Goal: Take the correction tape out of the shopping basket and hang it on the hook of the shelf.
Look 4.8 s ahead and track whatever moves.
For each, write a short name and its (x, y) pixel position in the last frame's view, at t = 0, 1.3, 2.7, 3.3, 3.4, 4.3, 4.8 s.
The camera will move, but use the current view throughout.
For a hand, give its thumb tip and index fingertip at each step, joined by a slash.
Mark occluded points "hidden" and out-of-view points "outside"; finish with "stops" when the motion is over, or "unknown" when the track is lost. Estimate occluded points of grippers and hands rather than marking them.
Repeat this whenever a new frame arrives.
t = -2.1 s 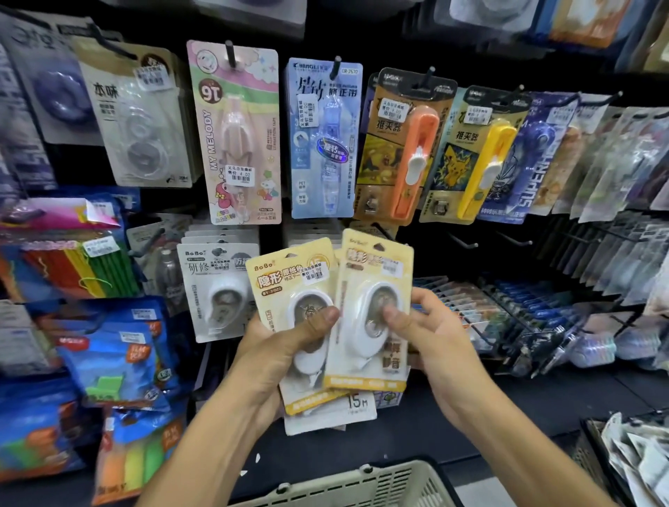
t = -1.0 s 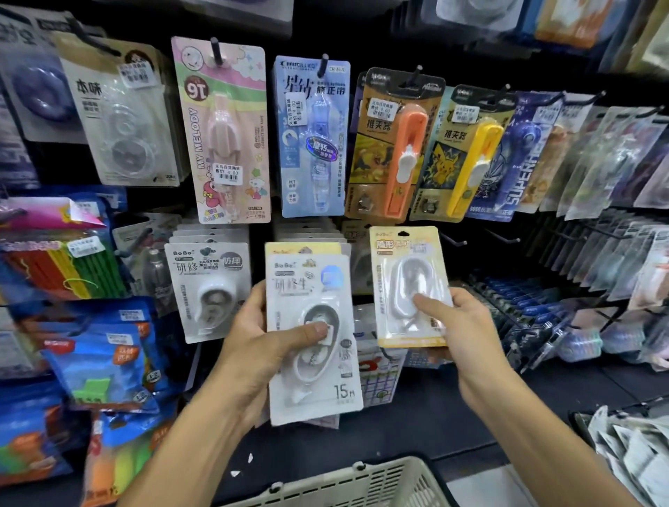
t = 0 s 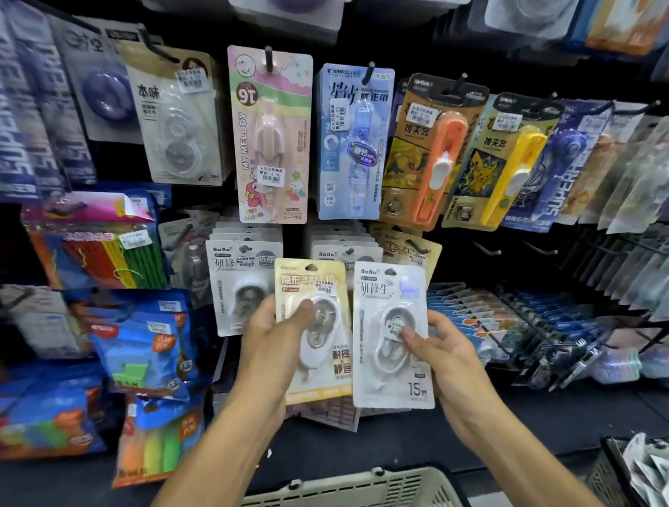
yellow correction tape pack: (314, 330) (447, 301) hidden hidden hidden (408, 279) (408, 279)
white 15m correction tape pack: (392, 335) (345, 295) stops
yellow correction tape pack: hidden hidden outside outside outside outside (441, 486)
yellow correction tape pack: hidden hidden outside outside outside outside (318, 474)
yellow correction tape pack: hidden hidden outside outside outside (458, 489) (351, 438)
left hand: (310, 301)/(314, 293) (347, 327)/(339, 283) outside outside outside outside (378, 416)/(370, 424)
right hand: (397, 335)/(397, 313) (453, 328)/(458, 297) outside outside outside outside/(420, 473) (455, 455)/(429, 418)

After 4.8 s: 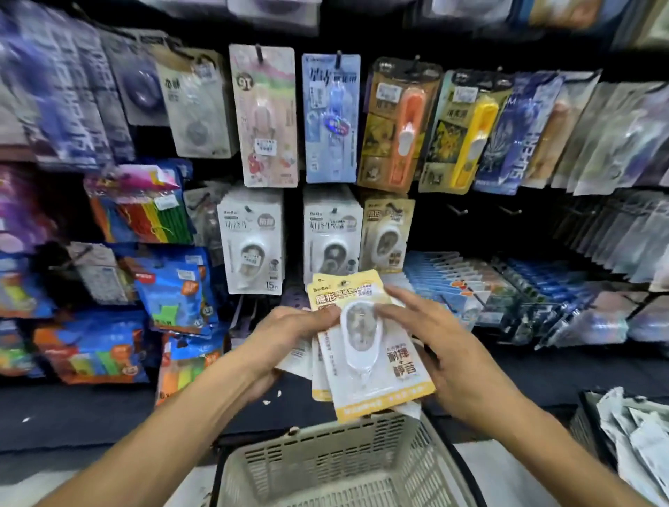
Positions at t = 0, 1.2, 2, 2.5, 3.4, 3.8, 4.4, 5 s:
yellow correction tape pack: (370, 347) (347, 254) (407, 237) (392, 209) (392, 209) hidden hidden hidden
yellow correction tape pack: (298, 359) (305, 276) (343, 279) (346, 271) (344, 266) (392, 245) (406, 248) (397, 216)
yellow correction tape pack: (322, 335) (355, 211) (340, 226) (331, 217) (329, 250) (328, 263) (326, 262) (384, 263)
left hand: (340, 317)/(341, 334) (346, 261)/(343, 266) (334, 276)/(336, 264) (330, 270)/(317, 240) (321, 241)/(356, 244) (336, 261)/(331, 243) (327, 264)/(332, 241) (335, 294)/(383, 245)
right hand: (400, 350)/(374, 315) (373, 265)/(373, 260) (423, 231)/(438, 233) (385, 290)/(380, 270) (342, 288)/(353, 239) (397, 257)/(399, 261) (421, 266)/(428, 252) (411, 245)/(387, 249)

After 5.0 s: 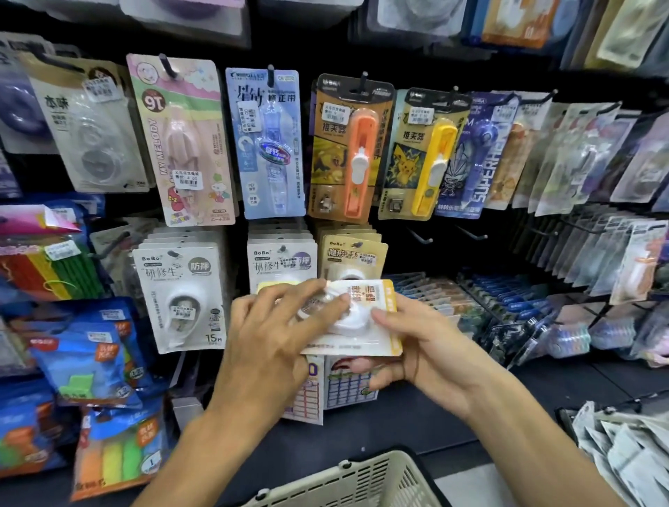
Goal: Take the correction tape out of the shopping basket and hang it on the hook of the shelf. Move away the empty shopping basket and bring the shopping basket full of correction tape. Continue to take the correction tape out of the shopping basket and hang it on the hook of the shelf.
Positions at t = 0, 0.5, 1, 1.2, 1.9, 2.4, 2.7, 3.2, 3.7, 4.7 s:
yellow correction tape pack: (343, 317) (338, 311) (366, 287) (346, 274) (350, 278) stops
beige shopping basket: (345, 485) (345, 485) (345, 485) (345, 485) outside outside outside hidden hidden hidden
beige shopping basket full of packs: (619, 455) (619, 455) (619, 455) (619, 455) (619, 455) (619, 455) (619, 455) (619, 455) outside outside
left hand: (287, 358)/(340, 295) (284, 314)/(275, 277) (307, 314)/(308, 274) (304, 333)/(309, 282) (260, 466)/(267, 415) outside/(159, 481) outside/(161, 496) outside/(464, 487) outside/(551, 493) outside/(421, 484)
right hand: (372, 296)/(345, 299) (360, 346)/(356, 324) (363, 302)/(368, 312) (340, 298)/(348, 307) outside outside outside outside outside outside

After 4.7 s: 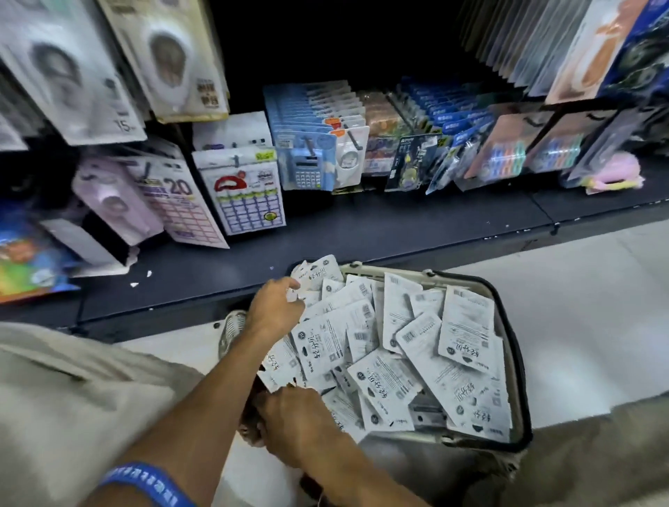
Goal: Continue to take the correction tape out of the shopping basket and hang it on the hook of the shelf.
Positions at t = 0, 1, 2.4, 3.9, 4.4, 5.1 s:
beige shopping basket full of packs: (387, 361) (389, 345) stops
white correction tape pack: hidden hidden hidden hidden (395, 280) (380, 140)
white correction tape pack: hidden hidden (392, 324) (383, 295) (350, 275) (282, 64)
white correction tape pack: hidden hidden hidden hidden (309, 302) (220, 146)
white correction tape pack: hidden (428, 249) (321, 272) hidden hidden outside
left hand: (297, 303)/(299, 287) (422, 269)/(410, 238) (333, 268)/(316, 249) (365, 267)/(366, 282) (328, 263)/(309, 254) (289, 77)/(261, 45)
right hand: (269, 421)/(273, 411) (438, 241)/(435, 260) (413, 332)/(407, 316) (385, 274)/(387, 290) (414, 284)/(403, 278) (393, 106)/(395, 76)

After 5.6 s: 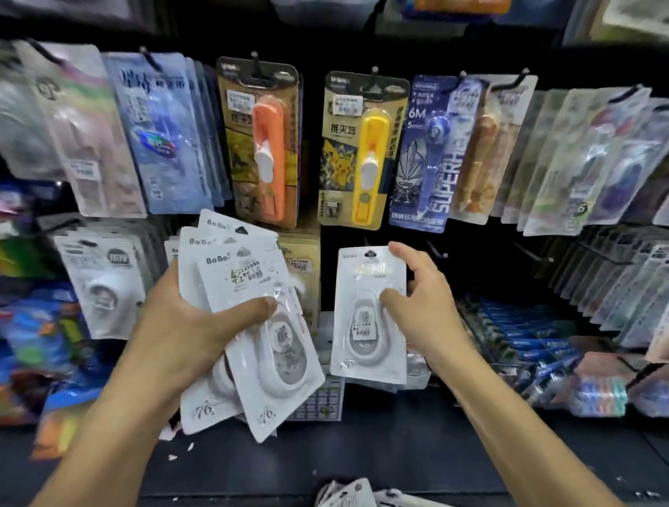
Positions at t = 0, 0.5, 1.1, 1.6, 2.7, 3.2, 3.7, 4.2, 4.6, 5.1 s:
white correction tape pack: (369, 314) (347, 241) (347, 241) hidden hidden hidden hidden hidden hidden hidden
white correction tape pack: (261, 337) (295, 332) (392, 314) (346, 240) (346, 240) (346, 240) hidden hidden hidden hidden
white correction tape pack: (209, 355) (257, 359) (273, 330) (300, 329) (396, 303) (379, 320) (360, 258) hidden hidden hidden
white correction tape pack: hidden hidden (263, 231) (283, 233) (295, 338) (289, 307) (292, 315) (328, 302) (384, 317) (354, 251)
white correction tape pack: (238, 225) (260, 228) hidden hidden (301, 237) (277, 209) (275, 218) (282, 254) (288, 284) (296, 294)
left hand: (281, 309)/(246, 269) (314, 308)/(287, 275) (290, 303)/(285, 277) (316, 292)/(301, 268) (339, 345)/(315, 288) (316, 298)/(287, 260) (317, 305)/(288, 268) (355, 300)/(324, 270) (285, 275)/(278, 257) (294, 283)/(293, 270)
right hand: (382, 287)/(383, 243) (343, 317)/(339, 306) (416, 329)/(425, 309) (356, 298)/(355, 292) (408, 330)/(405, 329) (388, 343)/(388, 337) (357, 272)/(369, 275) (347, 333)/(348, 325) (400, 335)/(397, 336) (357, 283)/(360, 276)

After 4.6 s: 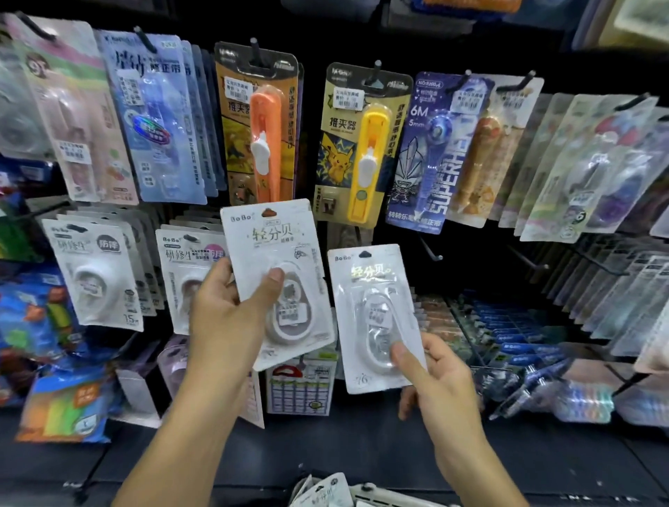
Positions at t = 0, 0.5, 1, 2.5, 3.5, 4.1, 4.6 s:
white correction tape pack: (376, 318) (349, 249) hidden hidden hidden hidden hidden
white correction tape pack: (278, 282) (286, 291) (362, 315) (421, 352) stops
white correction tape pack: hidden hidden hidden hidden hidden outside (383, 505)
left hand: (277, 270)/(271, 252) (287, 278)/(286, 266) (314, 320)/(301, 281) outside outside outside/(403, 490) outside/(382, 484)
right hand: (391, 337)/(388, 337) (351, 281)/(355, 274) (370, 340)/(383, 308) outside outside outside outside

